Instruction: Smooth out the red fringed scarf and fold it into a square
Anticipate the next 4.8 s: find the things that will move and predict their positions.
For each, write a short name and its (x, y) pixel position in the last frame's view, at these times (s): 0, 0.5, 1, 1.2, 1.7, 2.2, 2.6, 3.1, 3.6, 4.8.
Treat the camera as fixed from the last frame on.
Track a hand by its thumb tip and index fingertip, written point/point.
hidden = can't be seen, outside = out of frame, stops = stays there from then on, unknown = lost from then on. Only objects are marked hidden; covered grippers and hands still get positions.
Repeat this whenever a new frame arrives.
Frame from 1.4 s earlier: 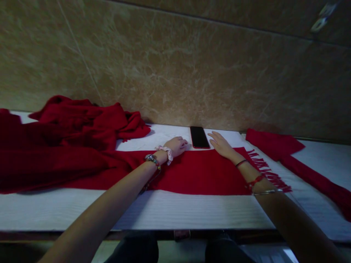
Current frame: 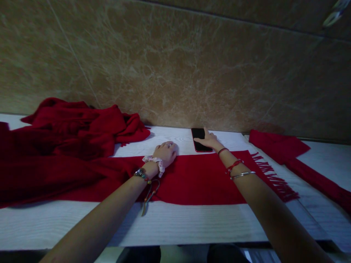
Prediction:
left hand: (175, 151)/(176, 146) (176, 151)/(176, 146) (176, 151)/(176, 146) (175, 151)/(176, 146) (175, 151)/(176, 146) (175, 151)/(176, 145) (176, 150)/(178, 144) (178, 156)/(181, 153) (184, 170)/(188, 157) (182, 182)/(194, 179)
right hand: (193, 138)/(204, 127) (205, 138)/(206, 131) (207, 137)/(203, 136) (206, 135)/(204, 133) (192, 138)/(201, 128) (208, 128)/(208, 128) (207, 137)/(204, 137) (213, 145)/(205, 142) (206, 168)/(202, 156) (214, 191)/(207, 175)

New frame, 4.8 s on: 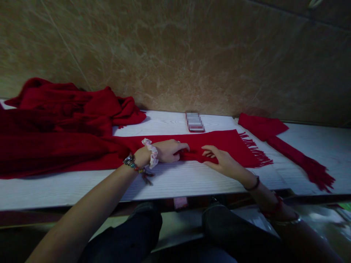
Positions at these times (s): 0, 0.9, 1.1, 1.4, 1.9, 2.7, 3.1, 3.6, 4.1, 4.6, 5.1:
left hand: (178, 156)/(188, 153) (181, 152)/(188, 151) (192, 162)/(193, 152) (197, 161)/(198, 153) (190, 153)/(191, 152) (147, 156)/(163, 151) (159, 166)/(171, 154) (192, 158)/(196, 146) unknown
right hand: (205, 162)/(199, 149) (209, 156)/(199, 150) (208, 155)/(203, 154) (207, 157)/(206, 158) (210, 159)/(208, 159) (208, 163)/(203, 162) (218, 152)/(215, 141) (222, 147)/(218, 138) (230, 137)/(229, 131) (221, 137)/(219, 130) (216, 147)/(213, 137)

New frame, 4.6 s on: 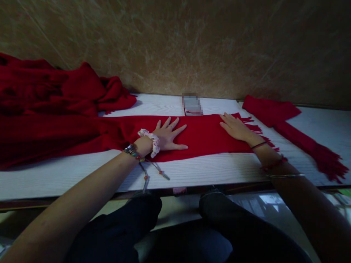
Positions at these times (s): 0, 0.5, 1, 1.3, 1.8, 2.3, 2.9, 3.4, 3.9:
right hand: (220, 124)/(219, 116) (214, 134)/(211, 124) (212, 124)/(210, 115) (218, 121)/(217, 114) (214, 113)/(209, 110) (212, 115)/(207, 114) (211, 115)/(207, 115) stops

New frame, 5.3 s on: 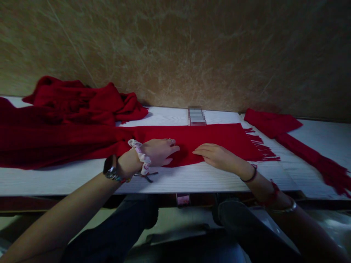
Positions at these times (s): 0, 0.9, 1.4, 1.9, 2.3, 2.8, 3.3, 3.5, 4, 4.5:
left hand: (171, 158)/(178, 151) (170, 151)/(180, 151) unknown
right hand: (203, 156)/(192, 154) (199, 157)/(193, 156) (198, 160)/(196, 159) (200, 150)/(196, 152) (200, 160)/(198, 162) (203, 158)/(202, 160) (200, 160)/(200, 162) (201, 156)/(199, 158) (203, 162)/(203, 164) (202, 160)/(201, 162)

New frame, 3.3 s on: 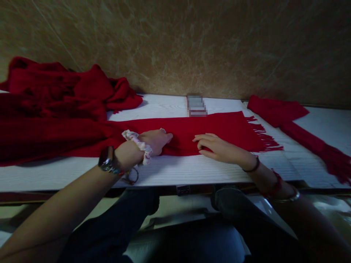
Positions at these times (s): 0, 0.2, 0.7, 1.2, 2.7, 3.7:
right hand: (200, 151)/(199, 153) (200, 147)/(198, 149) (202, 153)/(203, 155) (201, 151)/(200, 153) (209, 152)/(202, 152) (221, 139)/(216, 126)

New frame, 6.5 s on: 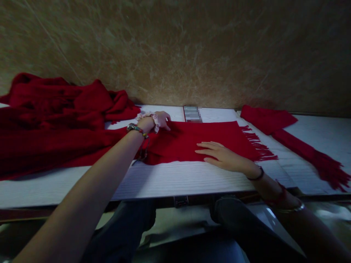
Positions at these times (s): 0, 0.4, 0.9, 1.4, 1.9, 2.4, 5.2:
long red fringed scarf: (143, 144) (144, 146) (141, 144) (141, 141) (140, 140) (138, 143) (137, 153)
right hand: (204, 159)/(194, 153) (197, 161)/(188, 153) (198, 157)/(185, 155) (192, 150)/(190, 151) (192, 152)/(189, 152) (179, 157)/(177, 158) (189, 157)/(179, 163)

